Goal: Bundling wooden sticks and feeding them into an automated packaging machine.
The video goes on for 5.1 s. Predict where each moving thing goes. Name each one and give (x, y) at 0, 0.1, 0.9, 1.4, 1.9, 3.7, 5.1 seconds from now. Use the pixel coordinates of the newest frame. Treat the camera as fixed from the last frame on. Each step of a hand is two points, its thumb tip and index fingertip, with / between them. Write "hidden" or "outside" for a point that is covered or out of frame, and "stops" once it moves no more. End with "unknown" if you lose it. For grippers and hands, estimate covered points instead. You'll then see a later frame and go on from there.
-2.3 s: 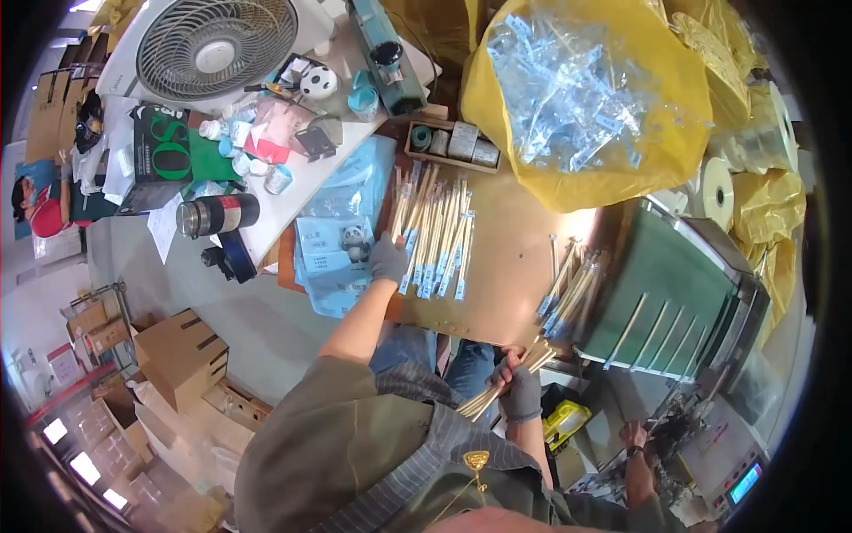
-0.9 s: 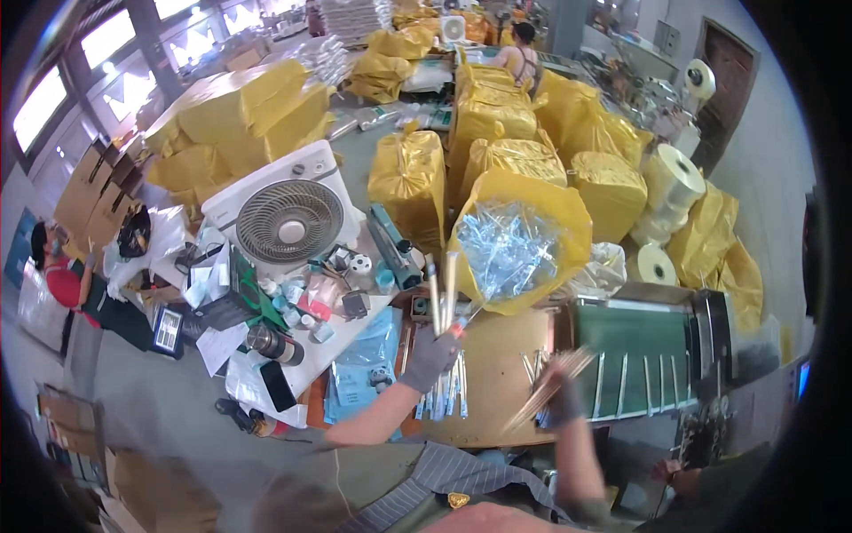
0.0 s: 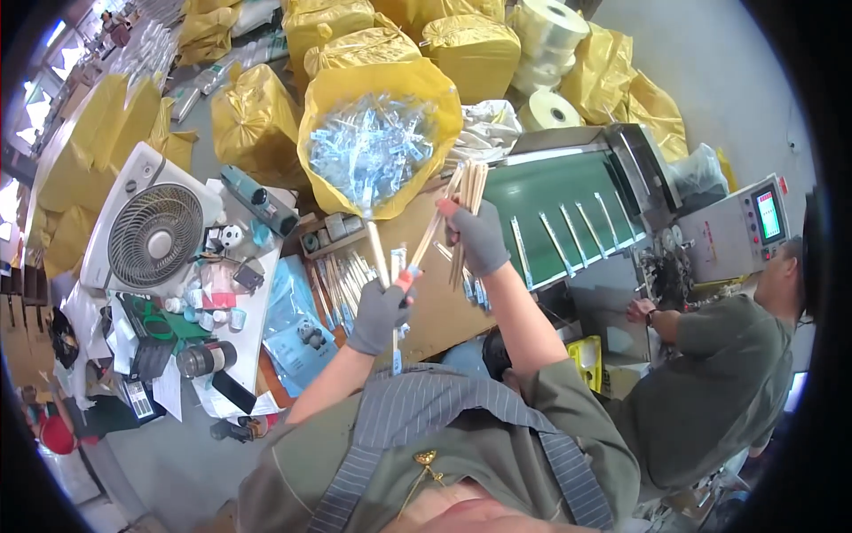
bundle of bare wooden chopsticks: (466, 220) (443, 235) (536, 205) (510, 267) (451, 253) (570, 254) (497, 317)
handful of blue-wrapped chopsticks: (390, 280) (383, 279) (326, 164) (423, 252) (391, 262) hidden hidden
left hand: (409, 276)/(420, 284) (400, 272)/(410, 287) (321, 131)/(336, 145) (433, 237)/(450, 245) (406, 278)/(420, 287) (332, 180)/(327, 179) (389, 246)/(381, 242)
right hand: (447, 204)/(445, 212) (421, 240)/(422, 246) (544, 175)/(539, 178) (495, 248)/(487, 248) (426, 258)/(429, 261) (583, 228)/(579, 234) (486, 315)/(483, 319)

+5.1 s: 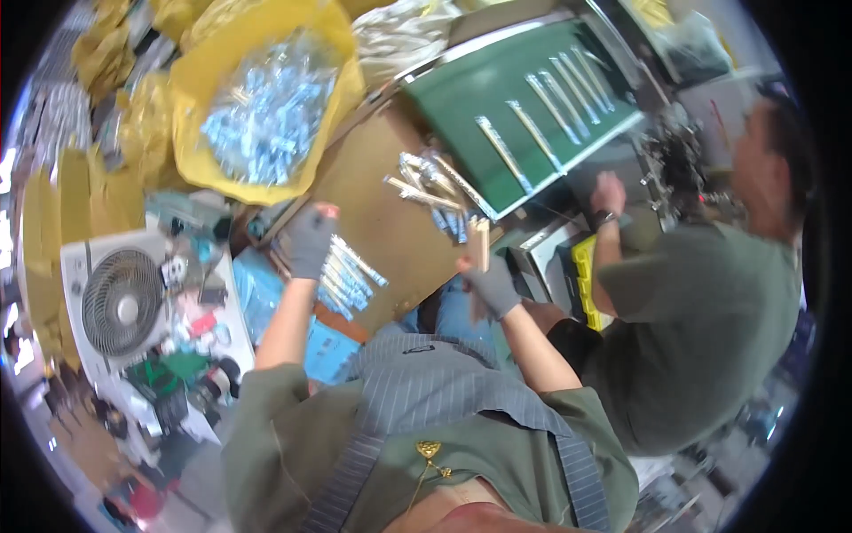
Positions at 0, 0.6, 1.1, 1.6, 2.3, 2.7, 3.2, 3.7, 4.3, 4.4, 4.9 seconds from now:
bundle of bare wooden chopsticks: (478, 264) (467, 296) (442, 298) (376, 257) (379, 302) (432, 317) (469, 314) (481, 290) (443, 279) (434, 275) (482, 201)
wrapped chopstick pair: hidden hidden (304, 266) (343, 244) hidden hidden hidden hidden hidden hidden hidden
left hand: (330, 212)/(322, 207) (321, 285)/(312, 292) (310, 283)/(319, 278) (350, 292)/(361, 287) (307, 378)/(306, 379) (274, 347)/(266, 349) (316, 279)/(307, 283) (300, 290)/(289, 290) (293, 279)/(300, 282) (292, 278)/(300, 278) (423, 229)/(411, 205)
right hand: (462, 266)/(462, 267) (448, 291)/(452, 293) (424, 292)/(429, 295) (353, 253)/(360, 255) (356, 304)/(359, 300) (412, 312)/(416, 315) (452, 306)/(450, 306) (465, 281)/(462, 282) (423, 269)/(422, 271) (412, 266)/(412, 270) (471, 185)/(463, 190)

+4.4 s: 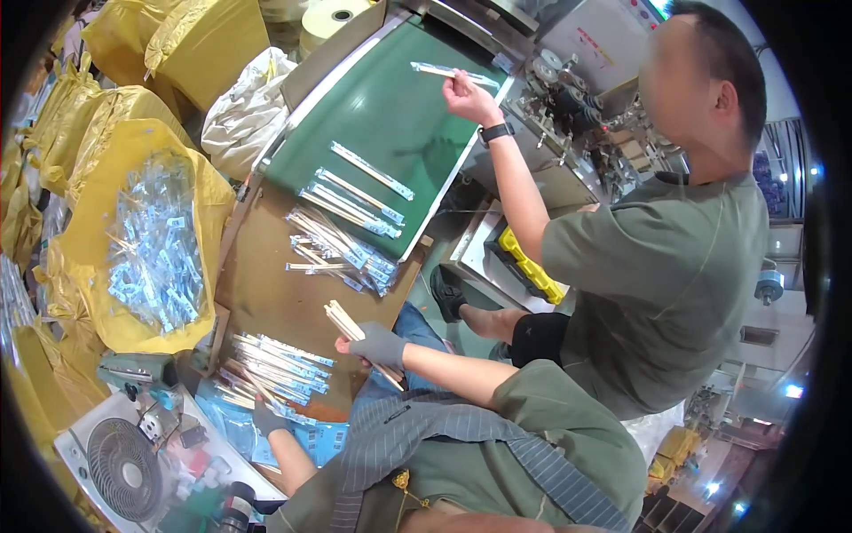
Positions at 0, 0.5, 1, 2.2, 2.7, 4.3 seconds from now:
bundle of bare wooden chopsticks: (363, 345) (371, 257) (332, 172) (357, 169) (375, 113) (278, 253)
batch of blue-wrapped chopsticks: hidden hidden hidden hidden (430, 97) (411, 148)
left hand: (252, 395)/(260, 391) (331, 309)/(312, 289) (358, 178)/(363, 183) (380, 176)/(384, 181) (393, 119)/(395, 121) (291, 247)/(294, 261)
right hand: (338, 348)/(342, 349) (351, 249)/(348, 255) (459, 69)/(460, 64) (503, 87)/(502, 82) (494, 94)/(495, 94) (451, 177)/(441, 181)

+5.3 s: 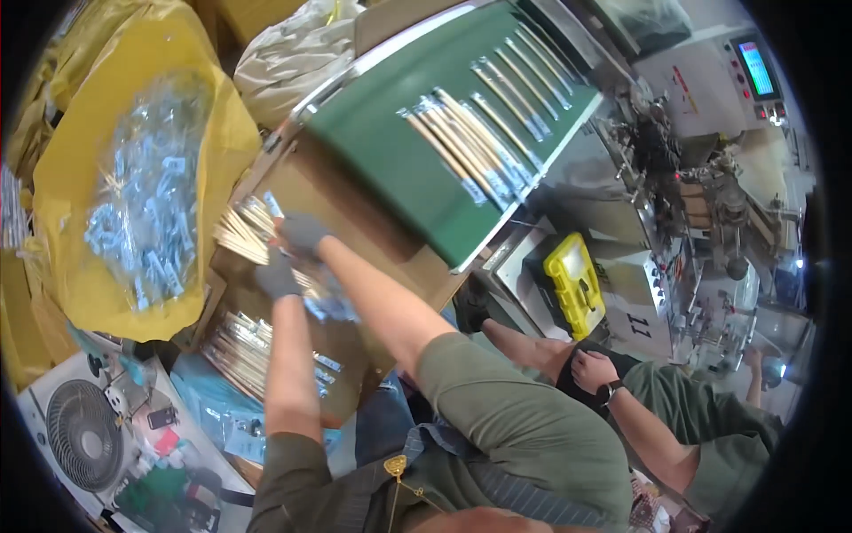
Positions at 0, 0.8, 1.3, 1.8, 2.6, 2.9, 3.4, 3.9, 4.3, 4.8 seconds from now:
bundle of bare wooden chopsticks: (264, 256) (319, 203) (317, 221) (327, 227) (441, 210) (345, 260) (332, 279) (381, 218) (393, 193) (379, 149)
wrapped chopstick pair: (290, 240) (441, 150) (418, 196) (454, 177) (494, 190) (399, 229) (389, 239) (442, 182) (461, 171) (544, 81)
batch of blue-wrapped chopsticks: (466, 149) (466, 149) (466, 149) (466, 149) (466, 149) (466, 149) (476, 110) (497, 138) stops
left hand: (281, 241)/(285, 244) (308, 203)/(307, 214) (321, 220)/(321, 234) (349, 216)/(351, 219) (473, 222)/(466, 223) (383, 261)/(381, 264) (365, 276)/(363, 286) (423, 234)/(411, 240) (430, 213)/(418, 220) (400, 142)/(400, 144)
right hand: (281, 233)/(288, 229) (405, 121)/(398, 120) (404, 168)/(390, 169) (442, 145)/(429, 154) (504, 153)/(484, 159) (422, 212)/(419, 196) (472, 120)/(476, 92) (453, 152)/(440, 160) (488, 147)/(477, 149) (589, 83)/(574, 76)

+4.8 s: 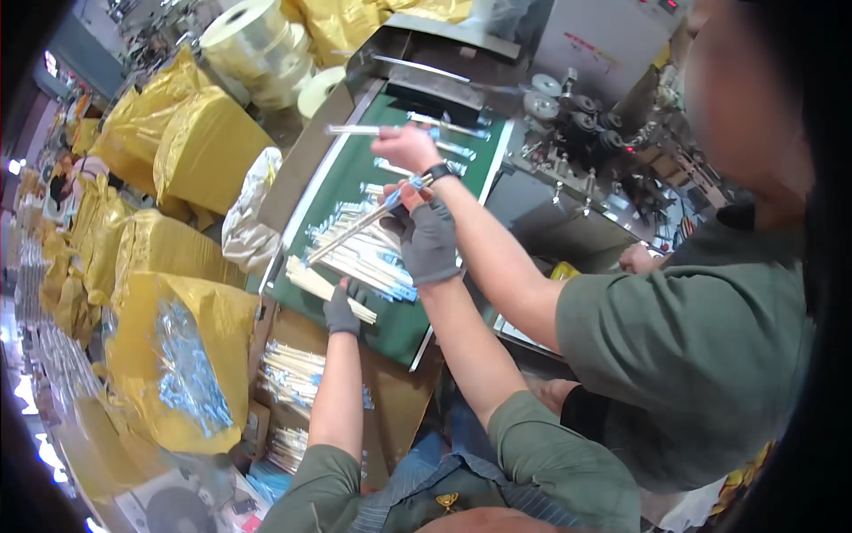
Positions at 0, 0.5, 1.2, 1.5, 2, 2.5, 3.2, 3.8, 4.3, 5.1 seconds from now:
bundle of bare wooden chopsticks: (330, 290) (326, 292) (329, 304) (335, 298) (339, 301) (337, 304) (341, 274) (343, 277) (346, 289) (292, 428)
wrapped chopstick pair: (362, 224) (413, 175) (431, 177) (396, 299) (468, 343) (462, 332) (485, 280) (502, 348) (507, 347) (349, 368)
left hand: (342, 278)/(345, 279) (340, 283)/(342, 285) (338, 290)/(344, 294) (346, 285)/(352, 286) (353, 287)/(352, 288) (347, 288)/(350, 291) (353, 260)/(352, 260) (357, 263)/(355, 264) (357, 279)/(356, 278) (294, 415)/(302, 422)
right hand: (405, 191)/(395, 189) (462, 160)/(448, 158) (486, 166)/(478, 162) (441, 264)/(428, 264) (490, 313)/(486, 314) (482, 294)/(479, 294) (500, 254)/(493, 252) (503, 325)/(498, 321) (528, 312)/(522, 311) (308, 361)/(326, 356)

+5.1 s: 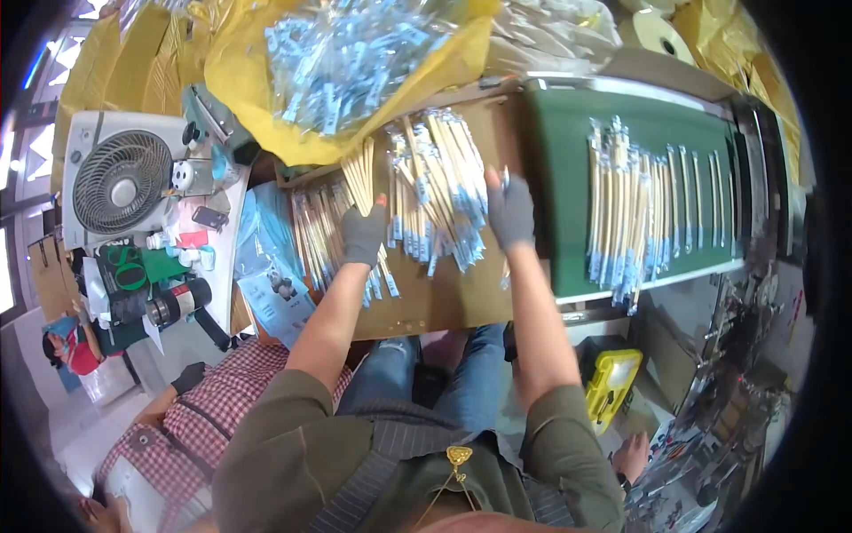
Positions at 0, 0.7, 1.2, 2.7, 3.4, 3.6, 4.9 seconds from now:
bundle of bare wooden chopsticks: (365, 203) (411, 300) (189, 310) (195, 312) (172, 385) (176, 376) (192, 384)
wrapped chopstick pair: (506, 229) hidden hidden (173, 283) (257, 361) (277, 366) (165, 358)
pile of blue-wrapped chopsticks: (437, 187) (429, 314) (194, 309) (163, 269) stops
left hand: (387, 196)/(378, 206) (429, 299)/(438, 288) (196, 306)/(202, 288) (211, 312)/(214, 308) (178, 388)/(186, 377) (182, 380)/(189, 366) (212, 393)/(214, 382)
right hand: (485, 179)/(494, 191) (443, 293)/(444, 283) (191, 288)/(197, 273) (144, 257)/(152, 256) (220, 335)/(225, 327) (233, 328)/(238, 322) (105, 335)/(114, 310)

